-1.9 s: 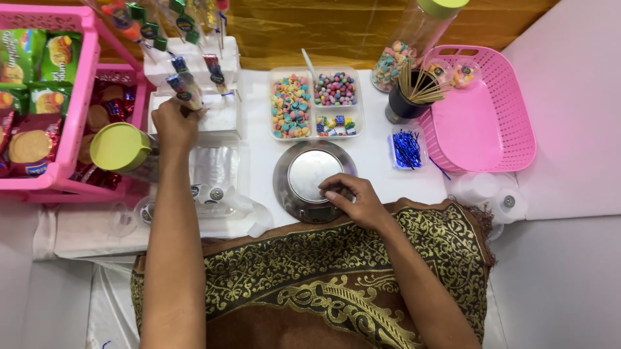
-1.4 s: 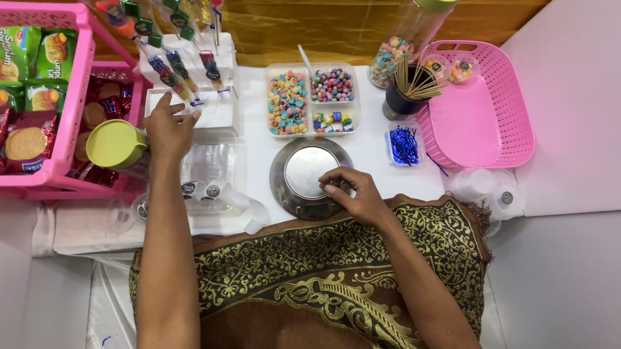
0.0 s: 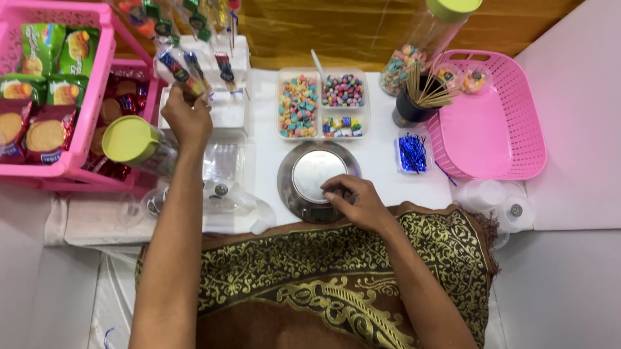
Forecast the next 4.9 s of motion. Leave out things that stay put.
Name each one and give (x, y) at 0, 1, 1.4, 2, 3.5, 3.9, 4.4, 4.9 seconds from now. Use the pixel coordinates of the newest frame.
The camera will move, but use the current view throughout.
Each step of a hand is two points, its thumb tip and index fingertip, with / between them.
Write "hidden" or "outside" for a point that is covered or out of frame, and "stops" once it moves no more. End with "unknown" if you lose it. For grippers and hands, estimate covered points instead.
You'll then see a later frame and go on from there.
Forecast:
wrapped candy skewer with blue twist tie: (181, 74) (196, 94) (199, 99) (200, 91) (207, 92) stops
wooden skewer: hidden hidden hidden hidden hidden (440, 103) (446, 103) (496, 119)
left hand: (204, 95)/(194, 89) (208, 114)/(203, 113) (209, 116)/(205, 114) (214, 119)/(198, 105) (312, 181)/(307, 163) stops
right hand: (327, 197)/(324, 188) (324, 197)/(321, 189) (325, 197)/(322, 189) (326, 197)/(322, 191) (457, 106)/(465, 100) (453, 104)/(459, 102) (470, 103)/(473, 101) (549, 135)/(559, 133)

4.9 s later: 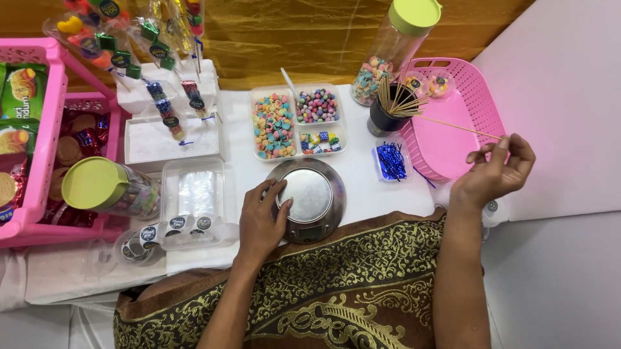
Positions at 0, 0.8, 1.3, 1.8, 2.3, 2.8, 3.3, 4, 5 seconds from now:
wooden skewer: (458, 127) (295, 185) (260, 176) (288, 182) (300, 189) (293, 195) (272, 197) (281, 201) (286, 202)
green wrapped candy cube: hidden hidden hidden hidden hidden (330, 162) (311, 180) stops
left hand: (290, 202)/(284, 183) (307, 207)/(307, 191) (288, 199)/(285, 192) (272, 207)/(271, 202) (276, 214)/(278, 208) (266, 218)/(270, 212) (253, 220)/(259, 212) (258, 231)/(267, 218) (263, 228)/(275, 218)
right hand: (506, 139)/(515, 137) (334, 173)/(332, 171) (293, 207)/(293, 205) (332, 153)/(333, 147) (323, 159)/(331, 149) (333, 166)/(335, 164) (312, 177)/(311, 170) (311, 179)/(311, 171) (310, 180)/(310, 176)

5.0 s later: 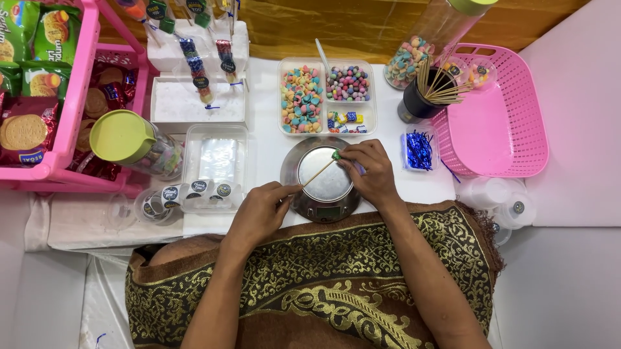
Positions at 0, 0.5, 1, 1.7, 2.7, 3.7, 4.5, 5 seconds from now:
green wrapped candy cube: (337, 155) (335, 164) (337, 170) (322, 175) (311, 169) stops
left hand: (287, 202)/(300, 193) (283, 196)/(296, 190) (283, 187)/(289, 184) (281, 181)/(291, 181) (284, 188)/(289, 182) stops
right hand: (339, 158)/(340, 154) (339, 167)/(338, 157) (338, 172)/(338, 164) (321, 178)/(323, 170) (351, 144)/(355, 123) (339, 144)/(342, 120) (338, 143)/(333, 131) (346, 149)/(357, 131)

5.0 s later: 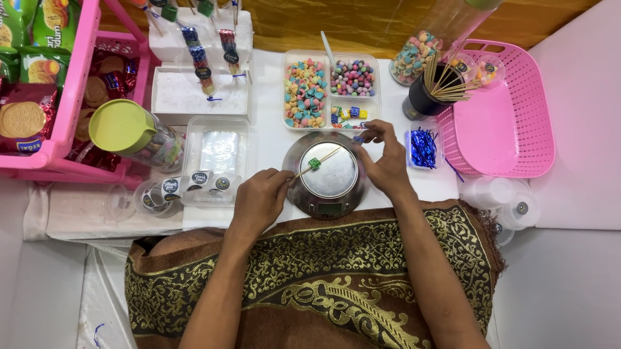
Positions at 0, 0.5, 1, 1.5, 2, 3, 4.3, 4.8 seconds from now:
blue wrapped candy cube: (357, 140) (347, 151) (346, 155) (343, 158) (340, 161) (327, 168) (325, 163) (326, 163)
right hand: (353, 145)/(366, 126) (349, 155)/(345, 146) (349, 160)/(345, 149) (345, 163)/(344, 154) (339, 164)/(340, 156) (327, 173)/(329, 163) (351, 131)/(361, 121) (350, 133)/(365, 118)

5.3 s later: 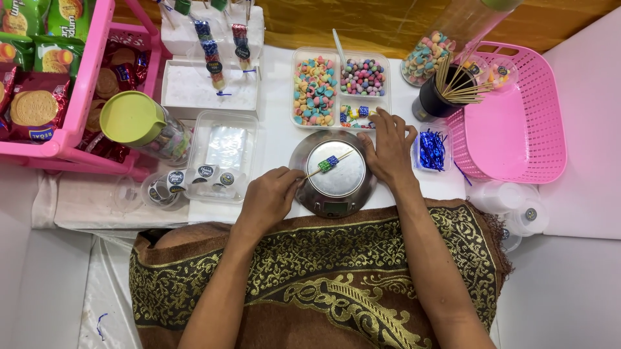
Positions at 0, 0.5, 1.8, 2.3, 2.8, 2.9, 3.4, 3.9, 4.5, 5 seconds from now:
yellow wrapped candy cube: (373, 111) (373, 112) (368, 145) (351, 150) (351, 148) (351, 149) (351, 149) (349, 150) (346, 155) (338, 162)
right hand: (357, 134)/(370, 117) (357, 132)/(371, 119) (366, 151)/(376, 139) (352, 154)/(350, 144) (351, 153)/(353, 146) (351, 153)/(352, 147) (353, 152)/(353, 146) (349, 154)/(350, 150) (348, 157)/(348, 156) (342, 162)/(343, 161)

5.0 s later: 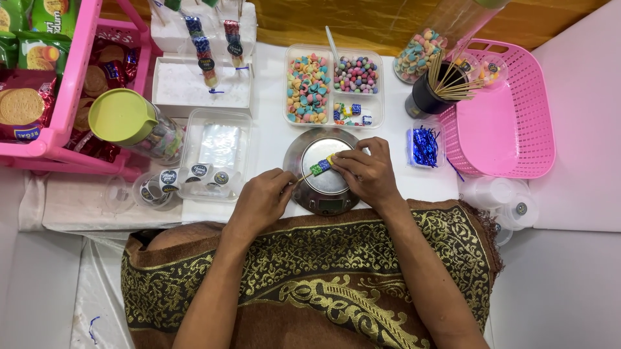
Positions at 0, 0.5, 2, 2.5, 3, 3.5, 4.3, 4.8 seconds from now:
right hand: (335, 160)/(336, 159) (331, 165)/(333, 162) (353, 132)/(364, 103) (353, 131)/(352, 113) (354, 130)/(351, 114) (352, 131)/(361, 114) (354, 132)/(348, 116) (343, 141)/(333, 123)

